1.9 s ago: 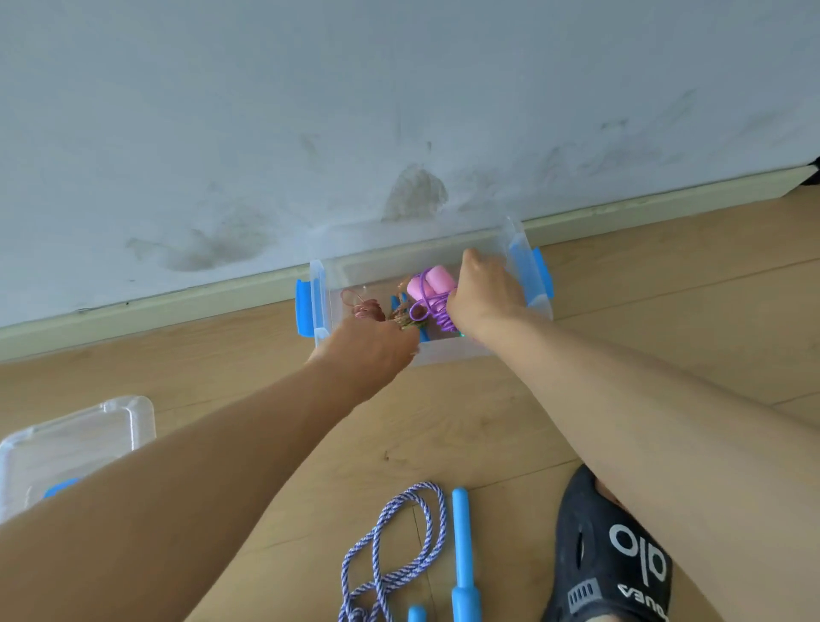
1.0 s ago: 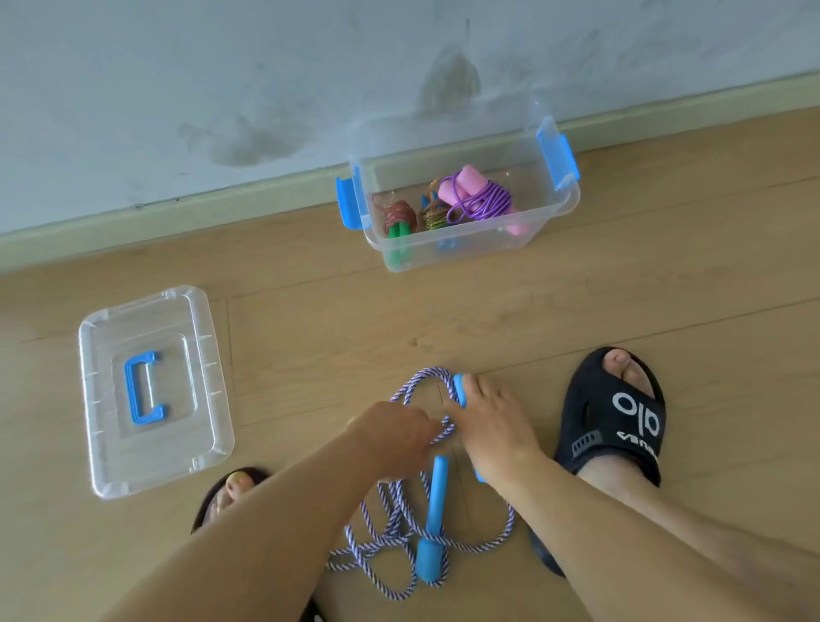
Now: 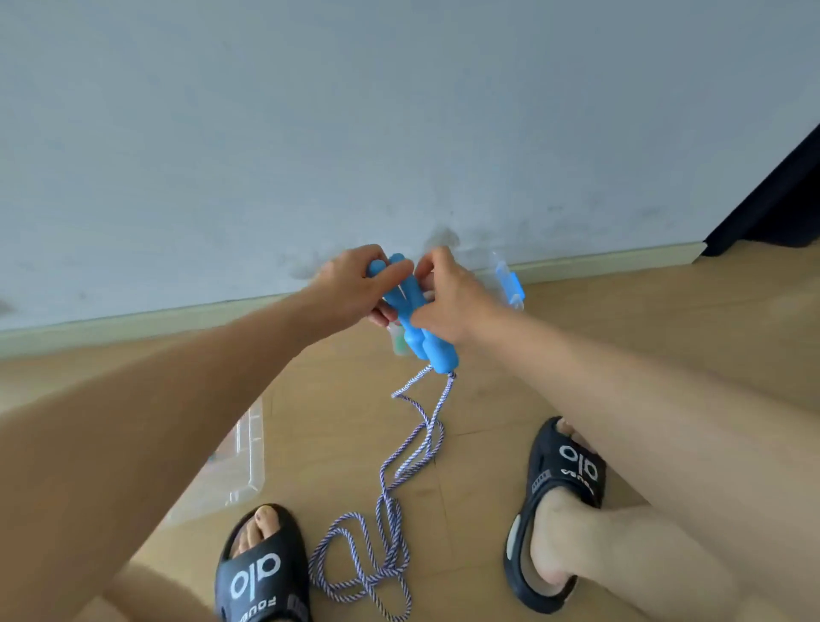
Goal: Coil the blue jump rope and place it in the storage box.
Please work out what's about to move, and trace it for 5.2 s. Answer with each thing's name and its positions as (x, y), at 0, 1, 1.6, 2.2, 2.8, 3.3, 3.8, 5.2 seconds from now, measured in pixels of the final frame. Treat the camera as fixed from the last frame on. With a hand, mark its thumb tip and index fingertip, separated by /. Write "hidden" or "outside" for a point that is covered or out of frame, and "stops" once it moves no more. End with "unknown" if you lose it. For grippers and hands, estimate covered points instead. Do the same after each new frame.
blue-handled jump rope with striped cord: (419, 327) (368, 227) (358, 206) (303, 153) (318, 186) (344, 280) (393, 252) (336, 196)
left hand: (407, 266)/(385, 288) (299, 200)/(301, 210) (344, 240)/(310, 231) (316, 223)/(308, 235) (303, 241)/(294, 246) (396, 300)/(329, 254) (377, 299)/(367, 279) (329, 230)/(305, 224)
right hand: (421, 315)/(420, 279) (372, 249)/(378, 245) (371, 165)/(394, 215) (363, 165)/(377, 212) (374, 264)/(368, 273) (330, 221)/(403, 256) (366, 185)/(404, 229) (384, 260)/(400, 271)

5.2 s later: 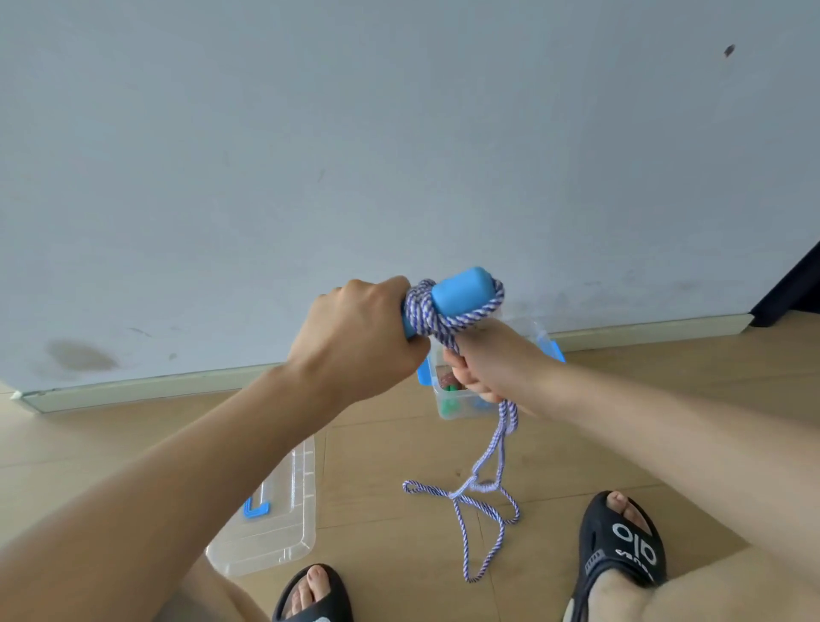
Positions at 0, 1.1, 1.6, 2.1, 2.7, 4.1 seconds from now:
blue-handled jump rope with striped cord: (432, 308) (439, 295) (407, 278) (418, 292) (496, 382) (393, 307)
left hand: (412, 322)/(395, 318) (432, 323)/(428, 351) (392, 302)/(375, 323) (401, 315)/(381, 334) (462, 396)/(431, 382) (367, 334)/(349, 344)
right hand: (453, 344)/(470, 357) (450, 275)/(443, 327) (437, 325)/(437, 365) (449, 303)/(465, 338) (434, 284)/(499, 289) (424, 339)/(459, 387)

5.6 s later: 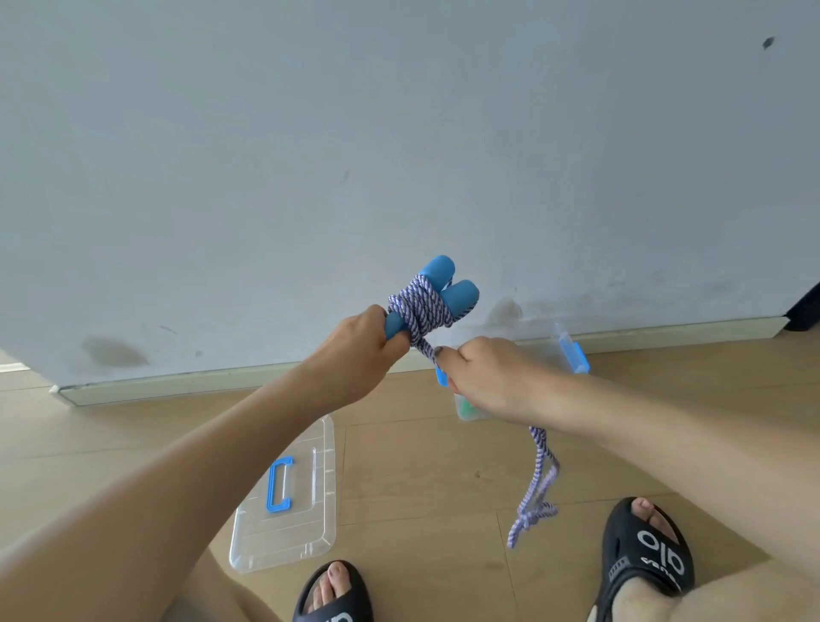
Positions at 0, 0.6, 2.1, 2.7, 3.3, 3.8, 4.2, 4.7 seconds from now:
blue-handled jump rope with striped cord: (420, 307) (402, 322) (495, 369) (421, 307) (491, 382) (483, 379) (478, 393) (458, 412)
left hand: (403, 330)/(380, 342) (380, 342)/(362, 350) (461, 384)/(435, 373) (402, 327)/(382, 338) (438, 386)/(426, 380) (438, 344)/(437, 329) (504, 428)/(478, 397) (473, 423)/(446, 414)
right hand: (447, 346)/(455, 380) (434, 330)/(478, 362) (451, 268)/(526, 277) (481, 328)/(528, 372) (471, 311)/(531, 333) (470, 323)/(481, 400) (452, 365)/(508, 360) (455, 306)/(498, 324)

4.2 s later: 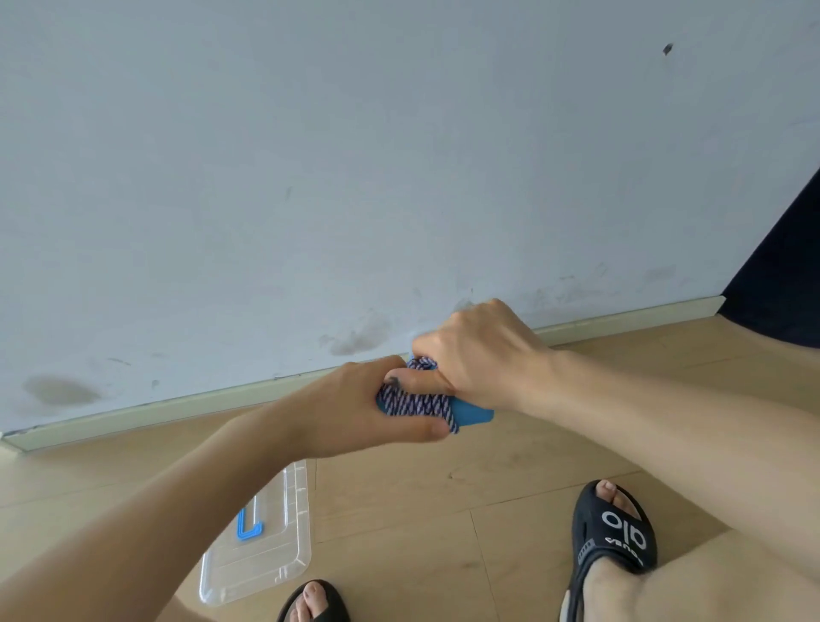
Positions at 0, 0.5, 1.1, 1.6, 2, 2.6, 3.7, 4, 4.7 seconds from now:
blue-handled jump rope with striped cord: (420, 398) (403, 418) (419, 413) (411, 396) (411, 388) (406, 386) (400, 390) (407, 381) (393, 369)
left hand: (444, 429)/(421, 401) (418, 427)/(394, 421) (438, 408)/(423, 401) (424, 380)/(415, 371) (426, 386)/(414, 368) (419, 369)/(421, 349) (421, 381)/(429, 361) (424, 375)/(415, 351) (399, 347)/(391, 344)
right hand: (391, 372)/(450, 362) (392, 315)/(436, 328) (398, 363)/(420, 379) (433, 345)/(431, 355) (425, 356)/(431, 350) (421, 339)/(413, 317) (407, 352)/(396, 339) (417, 320)/(421, 320) (427, 324)/(425, 331)

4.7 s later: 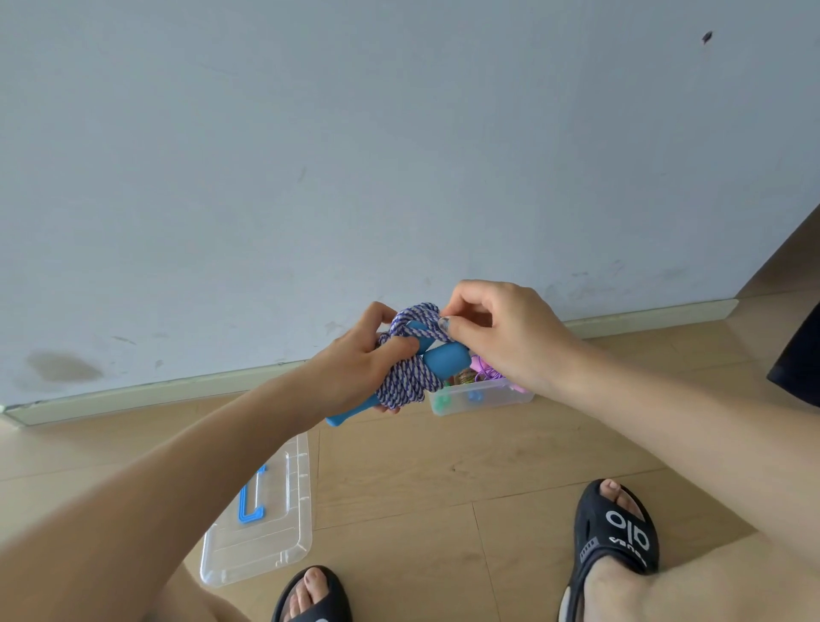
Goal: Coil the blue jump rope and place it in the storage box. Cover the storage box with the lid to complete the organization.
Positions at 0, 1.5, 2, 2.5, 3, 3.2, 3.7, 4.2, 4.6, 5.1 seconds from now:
blue-handled jump rope with striped cord: (410, 360) (418, 356) (408, 345) (401, 353) (416, 324) (430, 303) (465, 303) (456, 367) stops
left hand: (417, 338)/(408, 334) (416, 328)/(431, 318) (408, 313)/(419, 304) (399, 330)/(399, 334) (413, 286)/(438, 328) (427, 261)/(448, 298) (459, 274)/(471, 296) (454, 337)/(460, 354) (427, 332)/(434, 336) (299, 454)/(251, 459)
right hand: (448, 316)/(446, 323) (436, 326)/(429, 325) (422, 311)/(440, 288) (427, 341)/(416, 343) (453, 312)/(441, 315) (465, 298)/(458, 296) (464, 270)/(469, 285) (459, 330)/(451, 348) (462, 316)/(463, 326) (321, 419)/(333, 421)

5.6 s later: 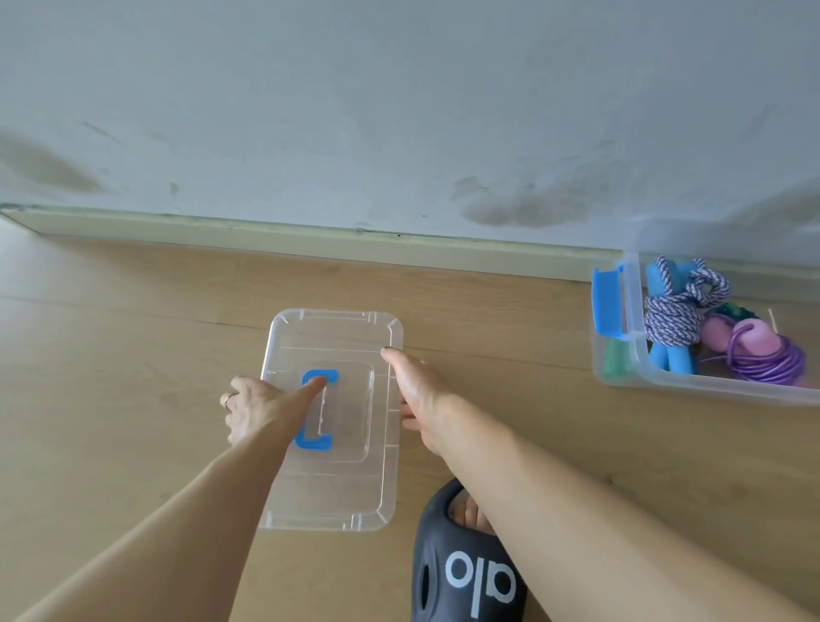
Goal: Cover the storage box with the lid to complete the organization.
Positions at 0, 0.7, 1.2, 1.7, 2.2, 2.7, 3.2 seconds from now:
clear plastic lid with blue handle: (328, 415) (796, 317) outside outside outside outside outside
left hand: (323, 382)/(258, 394) (652, 187)/(579, 181) (679, 282)/(600, 258) (661, 263)/(616, 253) (645, 262)/(610, 258) (637, 269)/(601, 304) (623, 255)/(610, 288)
right hand: (381, 348)/(394, 371) outside outside outside outside outside outside

